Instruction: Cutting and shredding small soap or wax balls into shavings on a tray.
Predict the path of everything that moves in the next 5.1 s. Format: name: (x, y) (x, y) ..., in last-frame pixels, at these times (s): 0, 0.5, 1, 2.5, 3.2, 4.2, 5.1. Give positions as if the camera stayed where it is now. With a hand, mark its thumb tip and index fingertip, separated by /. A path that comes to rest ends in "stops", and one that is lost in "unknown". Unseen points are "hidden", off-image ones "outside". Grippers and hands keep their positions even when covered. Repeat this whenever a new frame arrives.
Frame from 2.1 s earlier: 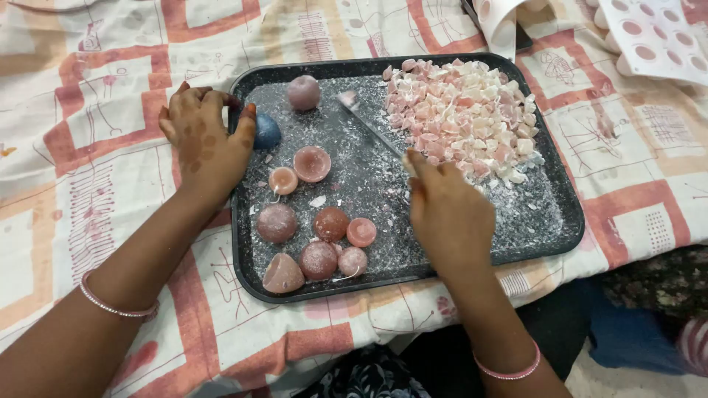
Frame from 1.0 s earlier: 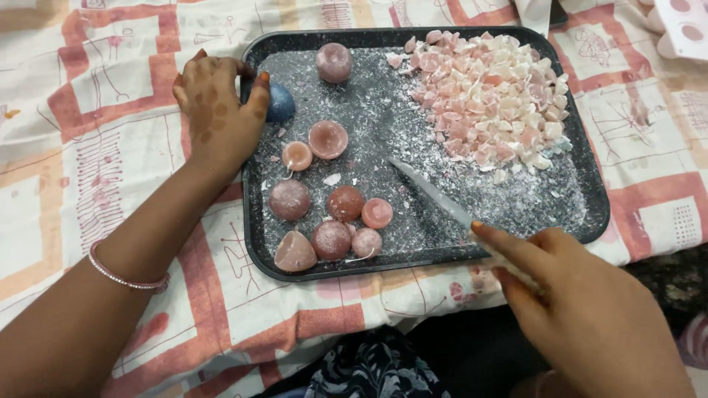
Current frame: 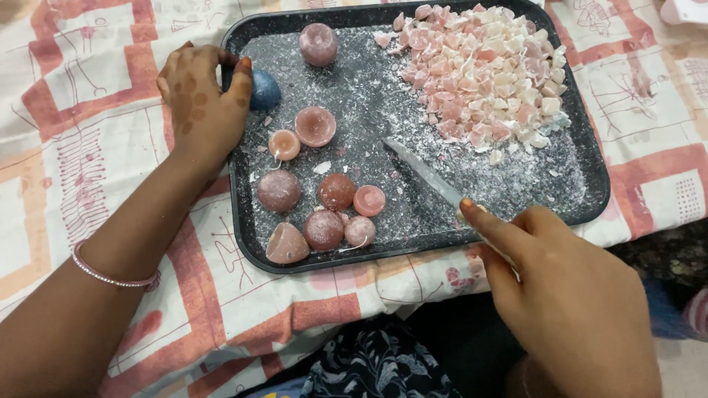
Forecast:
knife with cream handle: (451, 196) (431, 181) (430, 192) (418, 201) (421, 194) (417, 184) (418, 185)
right hand: (483, 249)/(467, 210) (462, 241)/(450, 202) (460, 251)/(448, 212) (441, 261)/(439, 213) (440, 251)/(437, 202) (446, 242)/(439, 195) (441, 247)/(436, 199)

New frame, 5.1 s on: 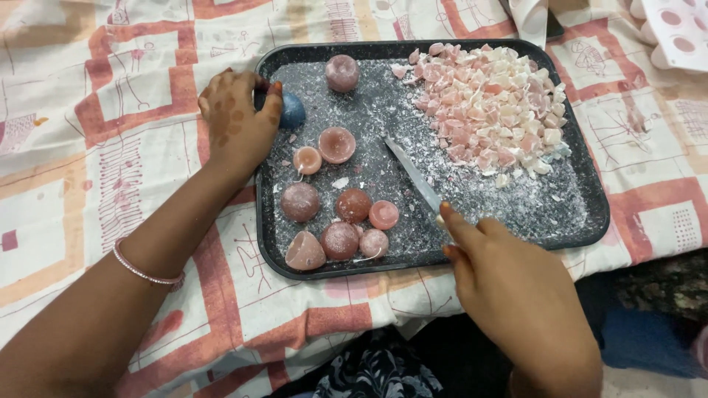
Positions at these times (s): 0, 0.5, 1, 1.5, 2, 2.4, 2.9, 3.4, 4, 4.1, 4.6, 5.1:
knife with cream handle: (431, 199) (431, 203) (444, 168) (428, 184) (430, 183) (421, 176) (447, 153) (566, 186) (574, 245) (584, 255) (646, 218) (477, 198)
left hand: (279, 90)/(265, 89) (281, 91)/(266, 87) (284, 90)/(270, 89) (284, 88)/(269, 87) (286, 89)/(272, 87) (287, 91)/(273, 88) (287, 89)/(274, 87) (266, 89)/(254, 87) (290, 112)/(282, 109) (291, 106)/(281, 103) (292, 103)/(278, 98) (342, 56)/(328, 41)
right hand: (453, 254)/(448, 212) (458, 257)/(450, 211) (459, 211)/(462, 175) (453, 217)/(452, 182) (451, 219)/(444, 187) (439, 208)/(437, 179) (463, 186)/(465, 164) (581, 218)/(573, 193) (597, 271)/(581, 265) (608, 276)/(595, 274) (657, 247)/(625, 231) (482, 234)/(485, 217)

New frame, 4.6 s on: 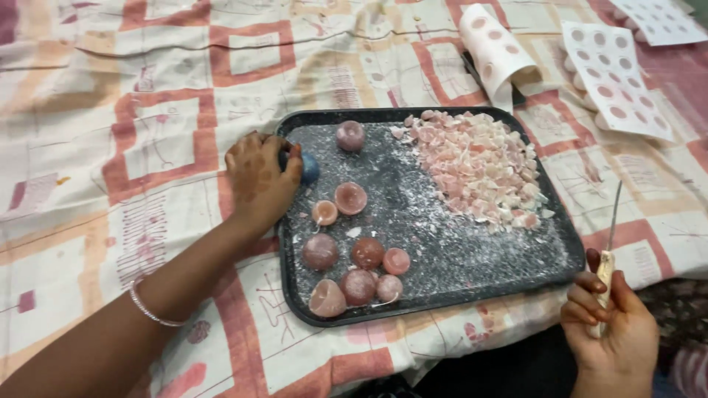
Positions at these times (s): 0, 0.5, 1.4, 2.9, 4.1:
knife with cream handle: (608, 248) (466, 233) (494, 252) (427, 248) (527, 239)
small peach wax ball with wick: (324, 212) (324, 212) (322, 219) (394, 208) (400, 203)
left hand: (299, 151)/(284, 146) (345, 113)/(332, 99) (321, 242)/(310, 211) (386, 223)/(380, 202) (395, 220)/(388, 197)
right hand: (620, 273)/(593, 259) (474, 266)/(474, 250) (501, 286)/(489, 277) (433, 277)/(442, 253) (520, 270)/(530, 253)

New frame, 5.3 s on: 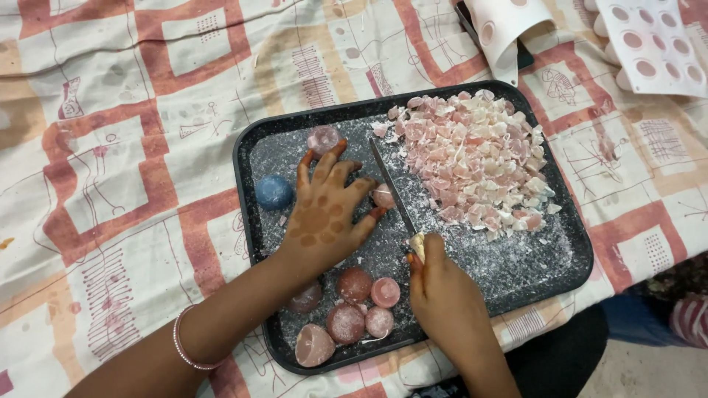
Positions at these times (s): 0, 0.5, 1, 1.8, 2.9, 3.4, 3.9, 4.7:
knife with cream handle: (409, 227) (409, 226) (409, 224) (405, 226) (436, 218) (436, 218) (436, 218) (425, 217)
left hand: (383, 211)/(373, 183) (383, 211)/(374, 183) (382, 211)/(374, 182) (434, 105)/(386, 86) (437, 126)/(388, 86) (436, 122)/(389, 88) (439, 135)/(392, 94) (427, 132)/(383, 91)

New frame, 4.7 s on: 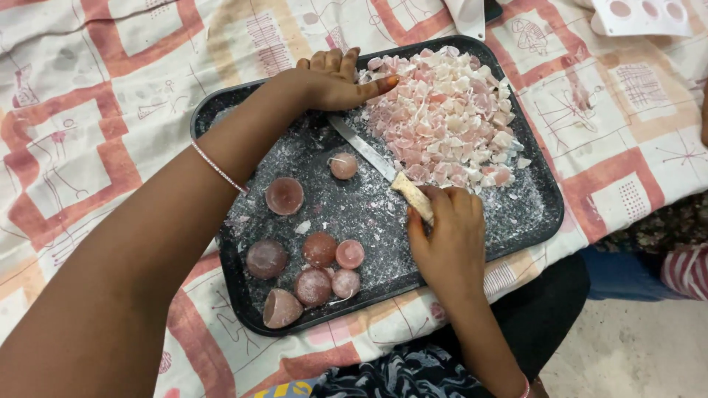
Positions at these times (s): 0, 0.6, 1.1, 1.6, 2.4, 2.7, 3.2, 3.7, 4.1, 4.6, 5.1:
knife with cream handle: (394, 177) (377, 193) (369, 202) (374, 196) (371, 195) (367, 195) (373, 195) (369, 196) stops
left hand: (393, 88)/(350, 49) (385, 46)/(375, 49) (386, 37)/(377, 48) (383, 23)/(370, 28) (404, 72)/(348, 41) (404, 71)/(351, 51) (406, 68)/(352, 48) (419, 79)/(348, 54) (421, 86)/(352, 60) (416, 94)/(353, 53) (412, 106)/(354, 50)
right hand: (412, 212)/(427, 187) (391, 234)/(399, 206) (382, 236)/(391, 212) (385, 236)/(389, 203) (382, 235)/(386, 206) (374, 229)/(391, 230) (369, 215)/(387, 224) (366, 216)/(381, 227) (363, 213)/(379, 221) stops

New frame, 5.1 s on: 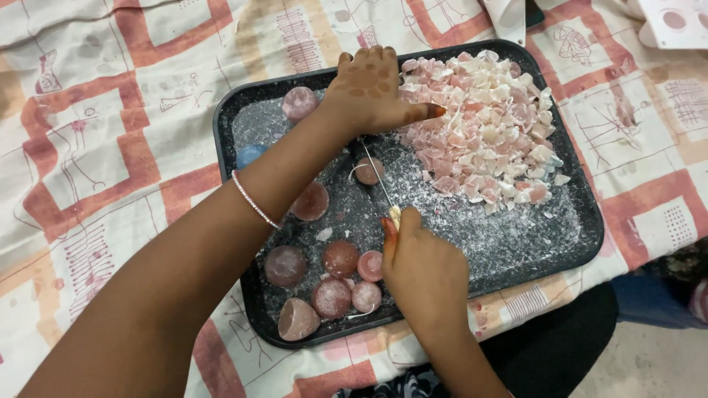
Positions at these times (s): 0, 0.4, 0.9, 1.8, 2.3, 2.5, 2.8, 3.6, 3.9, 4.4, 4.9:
knife with cream handle: (392, 205) (394, 203) (395, 209) (384, 202) (393, 180) (419, 171) (444, 145) (520, 176) (519, 168) (481, 192) (491, 190)
small peach wax ball with wick: (368, 170) (368, 170) (368, 170) (368, 170) (368, 170) (391, 154) (403, 87) (446, 152) (447, 167) (449, 188) (462, 197)
left hand: (443, 116)/(384, 57) (439, 113)/(386, 60) (442, 112)/(389, 58) (435, 107)/(384, 64) (448, 57)/(397, 29) (461, 51)/outside (434, 93)/(399, 58) (437, 132)/(460, 120) (435, 129)/(458, 152) (442, 153)/(464, 174) (446, 152)/(482, 173)
right hand: (386, 224)/(406, 234) (391, 225)/(409, 231) (393, 226)/(412, 233) (380, 219)/(401, 233) (392, 199)/(409, 208) (409, 189)/(415, 195) (449, 158)/(437, 192) (532, 191)/(490, 219) (522, 196)/(516, 167) (468, 211)/(487, 191) (478, 204)/(490, 199)

